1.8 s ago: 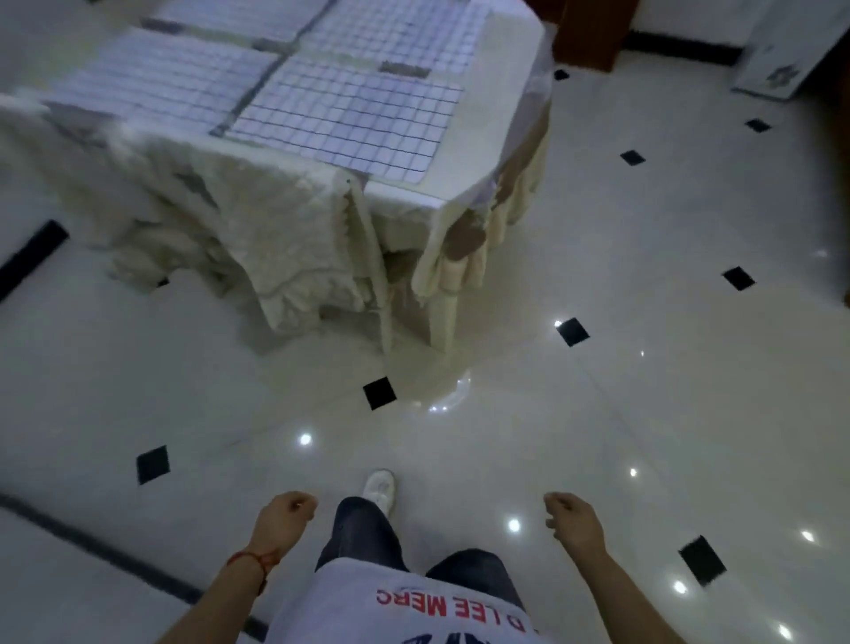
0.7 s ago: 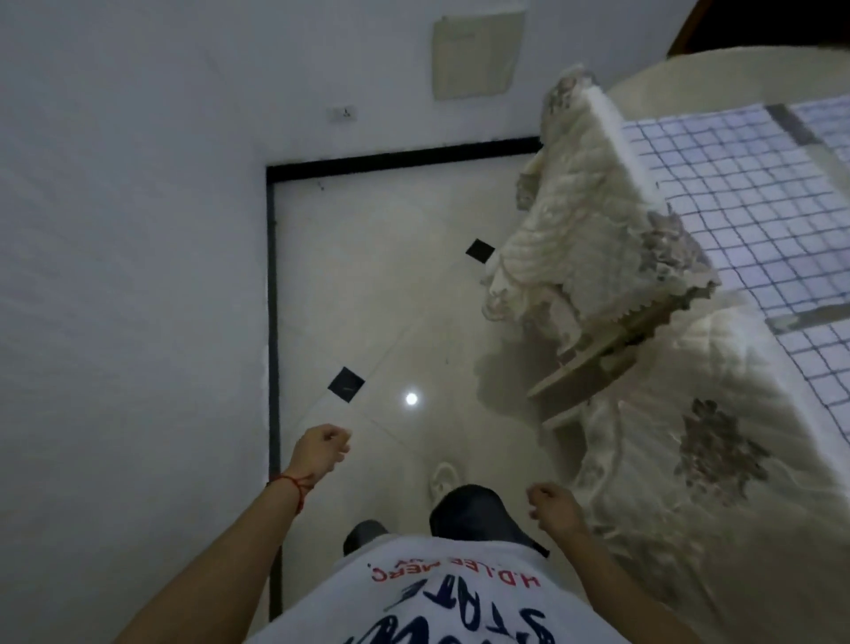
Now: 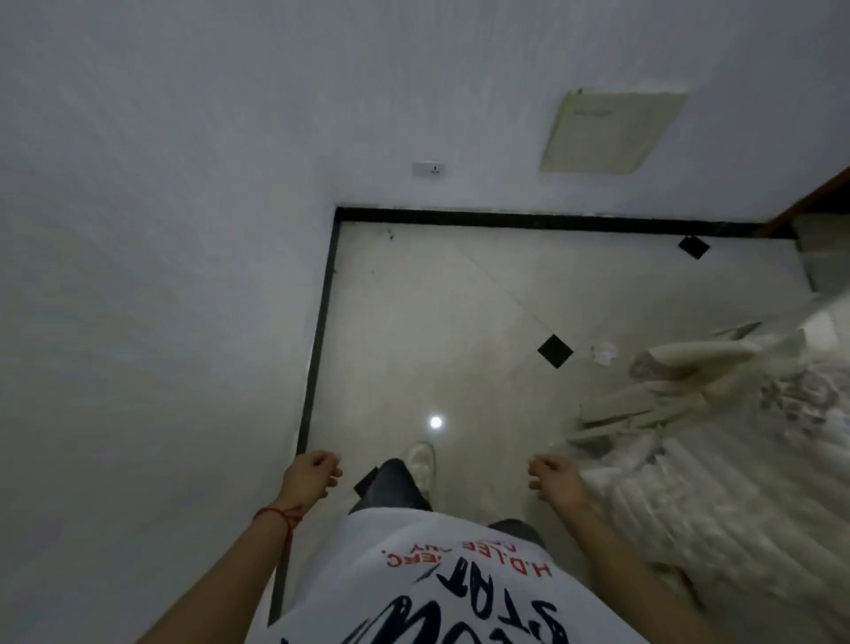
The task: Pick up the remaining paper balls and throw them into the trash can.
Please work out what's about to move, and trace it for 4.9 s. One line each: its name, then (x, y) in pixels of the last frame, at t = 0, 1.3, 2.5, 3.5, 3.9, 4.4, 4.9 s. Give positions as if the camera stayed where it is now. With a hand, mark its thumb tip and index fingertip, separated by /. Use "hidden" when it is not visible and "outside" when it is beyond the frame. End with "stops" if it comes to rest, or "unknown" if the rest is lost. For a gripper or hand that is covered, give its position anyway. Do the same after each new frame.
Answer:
crumpled white paper ball: hidden (638, 371) (638, 371) (638, 371) (638, 371) (629, 367) (624, 328)
left hand: (337, 457)/(342, 466) (602, 109)/(596, 117) (690, 233)/(688, 237) (622, 301)/(616, 303) (629, 338)/(633, 343) (631, 358)/(628, 366) (627, 322)/(624, 323)
right hand: (530, 461)/(526, 469) (643, 235)/(632, 244) (663, 296)/(656, 304) (605, 345)/(601, 350) (607, 348)/(603, 350) (599, 352)/(600, 351) (611, 337)/(611, 338)

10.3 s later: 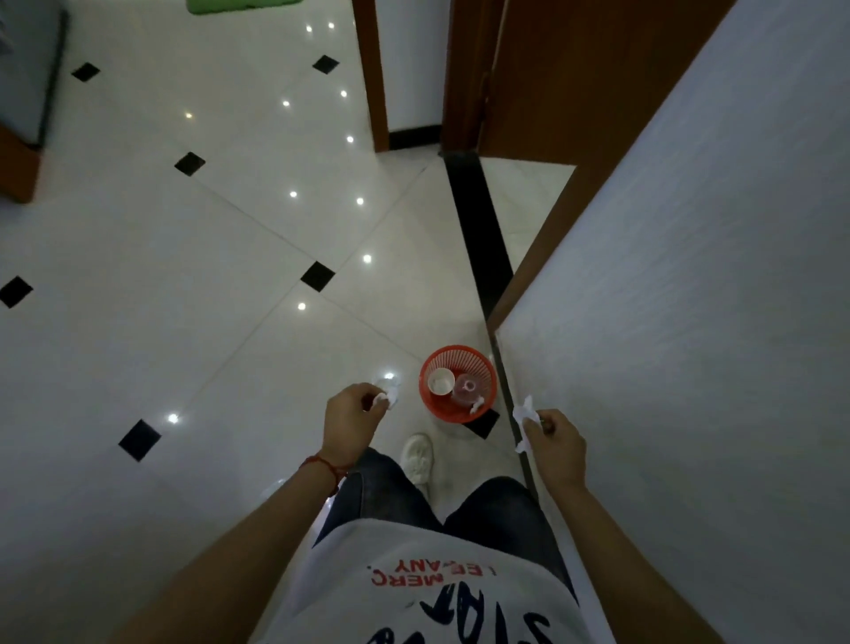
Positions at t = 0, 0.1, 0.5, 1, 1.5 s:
crumpled white paper ball: (526, 418) (520, 407) (493, 379) (479, 376) (484, 372)
crumpled white paper ball: (386, 396) (403, 376) (437, 370) (446, 368) (447, 353)
left hand: (382, 396)/(383, 401) (400, 376)/(399, 380) (434, 373)/(432, 377) (448, 370)/(444, 374) (447, 373)/(438, 373)
right hand: (526, 417)/(529, 426) (521, 407)/(522, 413) (496, 381)/(497, 383) (479, 375)/(481, 380) (479, 381)/(482, 384)

